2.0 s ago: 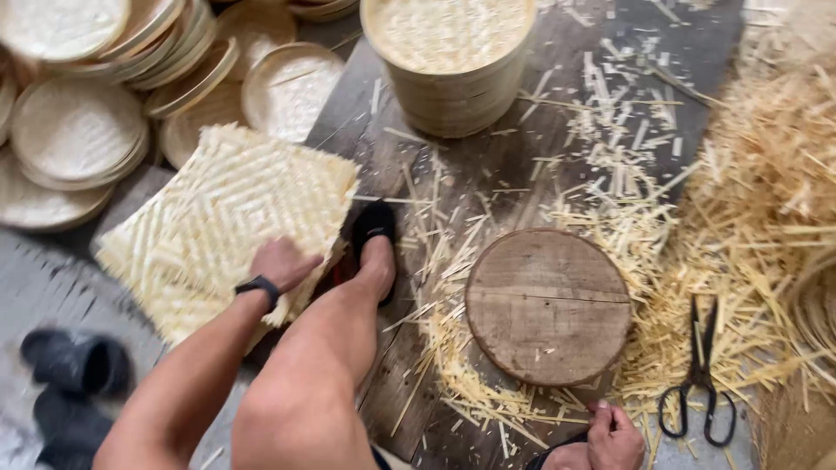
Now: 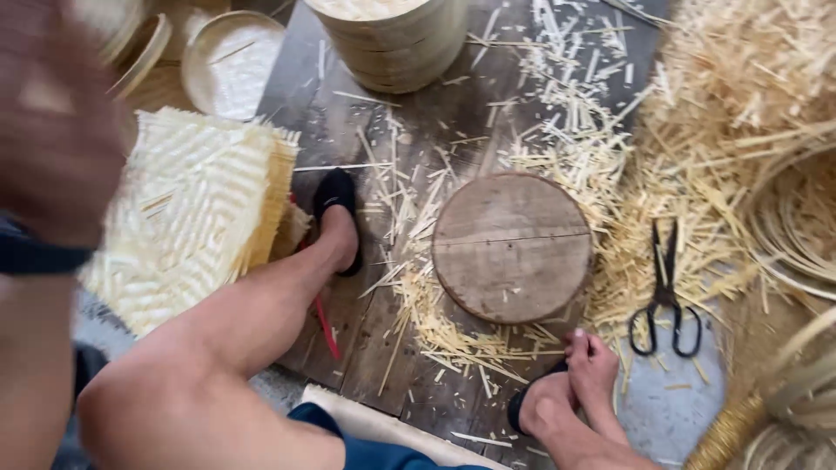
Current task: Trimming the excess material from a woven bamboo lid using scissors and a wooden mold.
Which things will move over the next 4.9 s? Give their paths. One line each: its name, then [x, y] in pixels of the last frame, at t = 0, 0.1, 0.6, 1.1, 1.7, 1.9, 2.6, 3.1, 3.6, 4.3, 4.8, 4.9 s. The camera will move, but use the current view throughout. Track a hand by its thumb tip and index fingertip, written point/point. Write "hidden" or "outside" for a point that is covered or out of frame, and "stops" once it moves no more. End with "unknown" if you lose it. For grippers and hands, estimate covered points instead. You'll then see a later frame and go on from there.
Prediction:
woven bamboo mat: hidden [426, 76] [525, 251] [520, 238] [522, 245] [522, 252] [544, 264] stops
bamboo hoop: hidden hidden hidden hidden hidden hidden outside outside [689, 315] [616, 198] [612, 421] [628, 434]
left hand: [222, 96]/[252, 72] [359, 167]/[388, 154] [465, 262]/[439, 231] [442, 235]/[430, 234] [446, 241]/[431, 235] [445, 246]/[427, 243] unknown
right hand: [581, 332]/[572, 338] [601, 329]/[584, 332] [585, 298]/[589, 293] [504, 293]/[517, 254] [510, 296]/[522, 257] [573, 298]/[596, 267] outside outside outside/[812, 262] [794, 234]/[736, 240] [524, 320]/[577, 306] [528, 315]/[582, 312]

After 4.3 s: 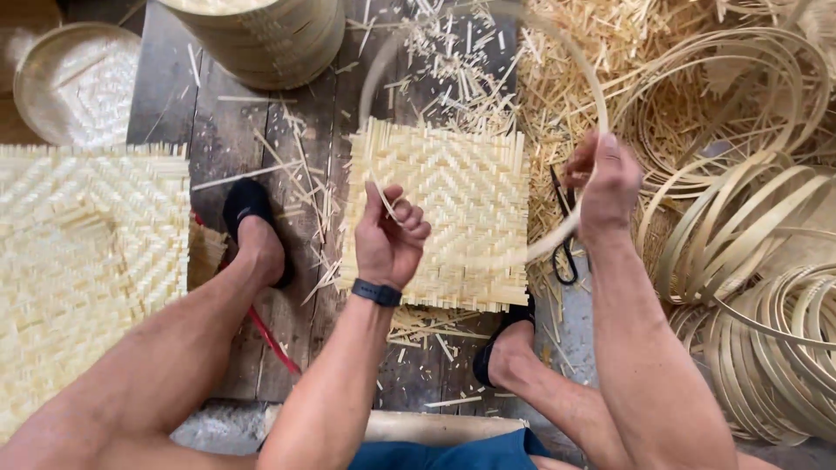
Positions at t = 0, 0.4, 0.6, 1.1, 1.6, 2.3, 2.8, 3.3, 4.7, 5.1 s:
bamboo hoop: [483, 137] [525, 331] [540, 337] [532, 307] [503, 233] [503, 243] [493, 231] [465, 200] [434, 222] [434, 225]
left hand: [366, 185]/[396, 189] [414, 191]/[442, 266] [420, 195]/[438, 273] [467, 215]/[475, 246] [396, 186]/[394, 220] [425, 158]/[421, 192] [415, 133]/[411, 169] [344, 156]/[359, 180] [356, 216]/[348, 209] [358, 215]/[351, 208]
right hand: [621, 136]/[584, 152] [430, 270]/[473, 243] [432, 264]/[478, 248] [485, 230]/[546, 221] [625, 136]/[583, 167] [632, 155]/[588, 191] [631, 165]/[593, 206] [595, 169]/[562, 196] [505, 223]/[515, 219] [508, 225]/[516, 223]

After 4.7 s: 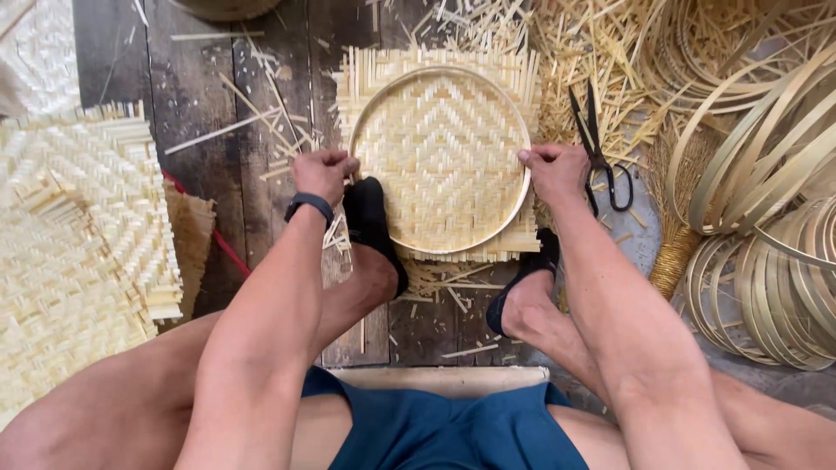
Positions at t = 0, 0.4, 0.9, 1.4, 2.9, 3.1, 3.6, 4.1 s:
woven bamboo mat: [439, 157] [439, 157] [457, 115] [459, 113] [428, 178] [430, 187] [442, 171] [437, 173]
bamboo hoop: [440, 159] [441, 162] [452, 163] [453, 160] [437, 181] [436, 185] [441, 174] [437, 176]
left hand: [353, 160]/[342, 153] [355, 158]/[346, 151] [459, 60]/[458, 38] [464, 59]/[462, 59] [362, 94]/[369, 144] [357, 95]/[365, 141] [330, 139]/[329, 153] [330, 150]/[347, 159]
right hand: [522, 155]/[533, 150] [525, 157]/[533, 155] [409, 236]/[421, 178] [473, 57]/[485, 27] [372, 83]/[417, 96] [402, 65]/[414, 64] [635, 198]/[640, 196] [534, 149]/[509, 157]

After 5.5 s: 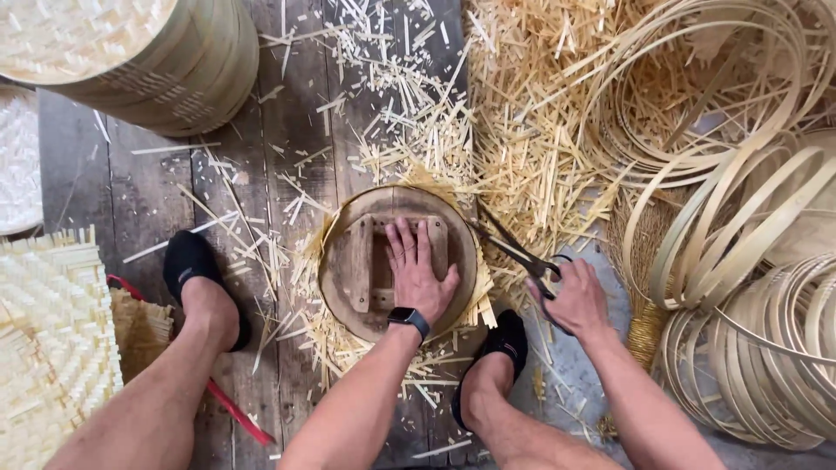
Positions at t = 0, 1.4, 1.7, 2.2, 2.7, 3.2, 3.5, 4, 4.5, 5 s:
black scissors: [533, 265] [519, 248] [499, 232] [503, 231] [501, 234] [505, 230] [484, 221] [480, 223] [486, 224] [476, 217]
left hand: [453, 268]/[420, 219] [454, 294]/[443, 231] [446, 299]/[439, 234] [411, 318]/[444, 263] [453, 297]/[412, 245] [438, 322]/[424, 255] [434, 331]/[430, 262] [412, 345]/[430, 277] [446, 279]/[403, 227] [437, 308]/[419, 242]
right hand: [527, 284]/[556, 275] [530, 256]/[546, 255] [515, 242]/[533, 241] [522, 236]/[538, 242] [520, 244]/[532, 249] [526, 238]/[540, 240] [496, 239]/[515, 217] [487, 241]/[517, 219] [489, 246]/[518, 225] [498, 232]/[515, 217]

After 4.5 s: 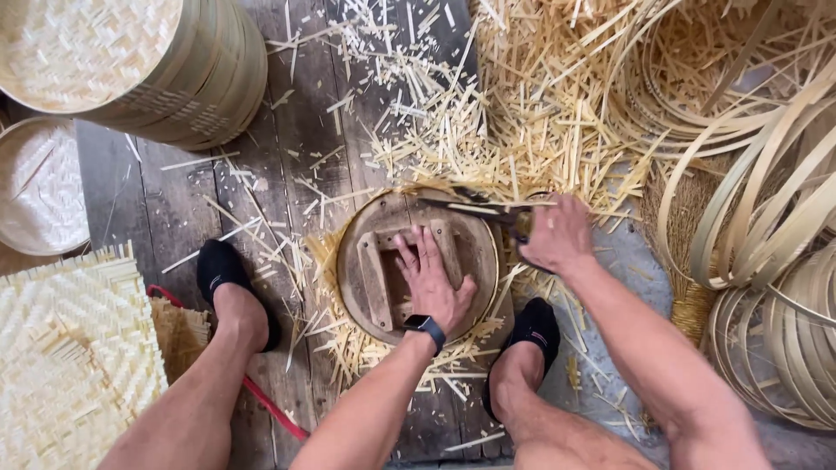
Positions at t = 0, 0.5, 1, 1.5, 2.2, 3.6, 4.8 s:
bamboo hoop: [418, 266] [420, 263] [422, 269] [417, 268] [426, 266] [425, 281] [426, 283]
round wooden mold: [418, 268] [420, 265] [422, 271] [417, 269] [426, 266] [425, 281] [432, 289]
black scissors: [509, 215] [499, 208] [499, 210] [495, 214] [532, 216] [521, 244] [628, 83]
left hand: [469, 275]/[422, 225] [462, 305]/[439, 239] [447, 324]/[455, 252] [475, 271]/[421, 238] [460, 319]/[442, 250] [412, 339]/[453, 289] [413, 341]/[455, 290]
right hand: [513, 237]/[544, 214] [523, 222]/[540, 205] [519, 221]/[538, 213] [503, 233]/[537, 206] [561, 223]/[571, 220] [531, 269]/[554, 244] [619, 109]/[669, 117]

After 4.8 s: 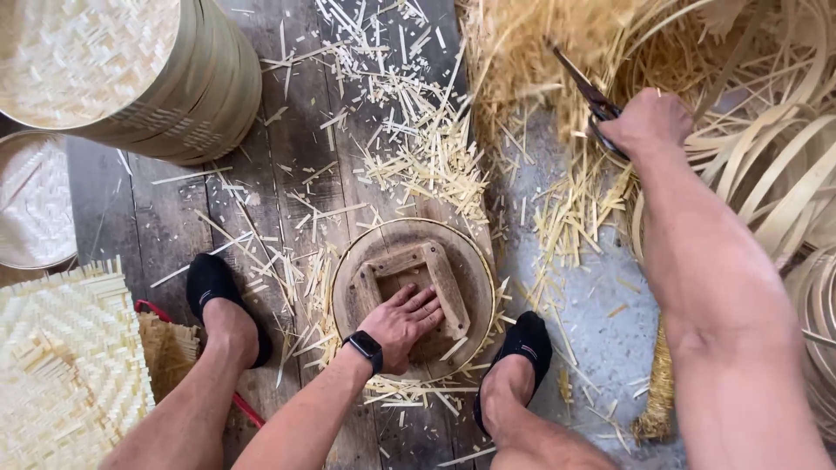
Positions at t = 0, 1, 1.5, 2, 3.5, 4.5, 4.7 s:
woven bamboo mat: hidden hidden hidden hidden [439, 242] [413, 269] [408, 271]
bamboo hoop: [413, 300] [418, 308] [417, 307] [412, 304] [438, 254] [412, 271] [404, 276]
round wooden mold: [413, 300] [413, 300] [413, 300] [409, 305] [444, 303] [461, 363] [461, 363]
black scissors: [598, 104] [559, 256] stops
left hand: [401, 359]/[441, 306] [465, 239]/[451, 234] [373, 243]/[368, 237] [334, 310]/[332, 312] [389, 308]/[377, 267] [359, 221]/[336, 210] [496, 337]/[484, 296]
right hand: [592, 129]/[638, 136] [490, 291]/[498, 292] [591, 256]/[588, 252] [482, 328]/[487, 316] [520, 246]/[475, 225] [537, 324]/[509, 334] [532, 323]/[512, 339]

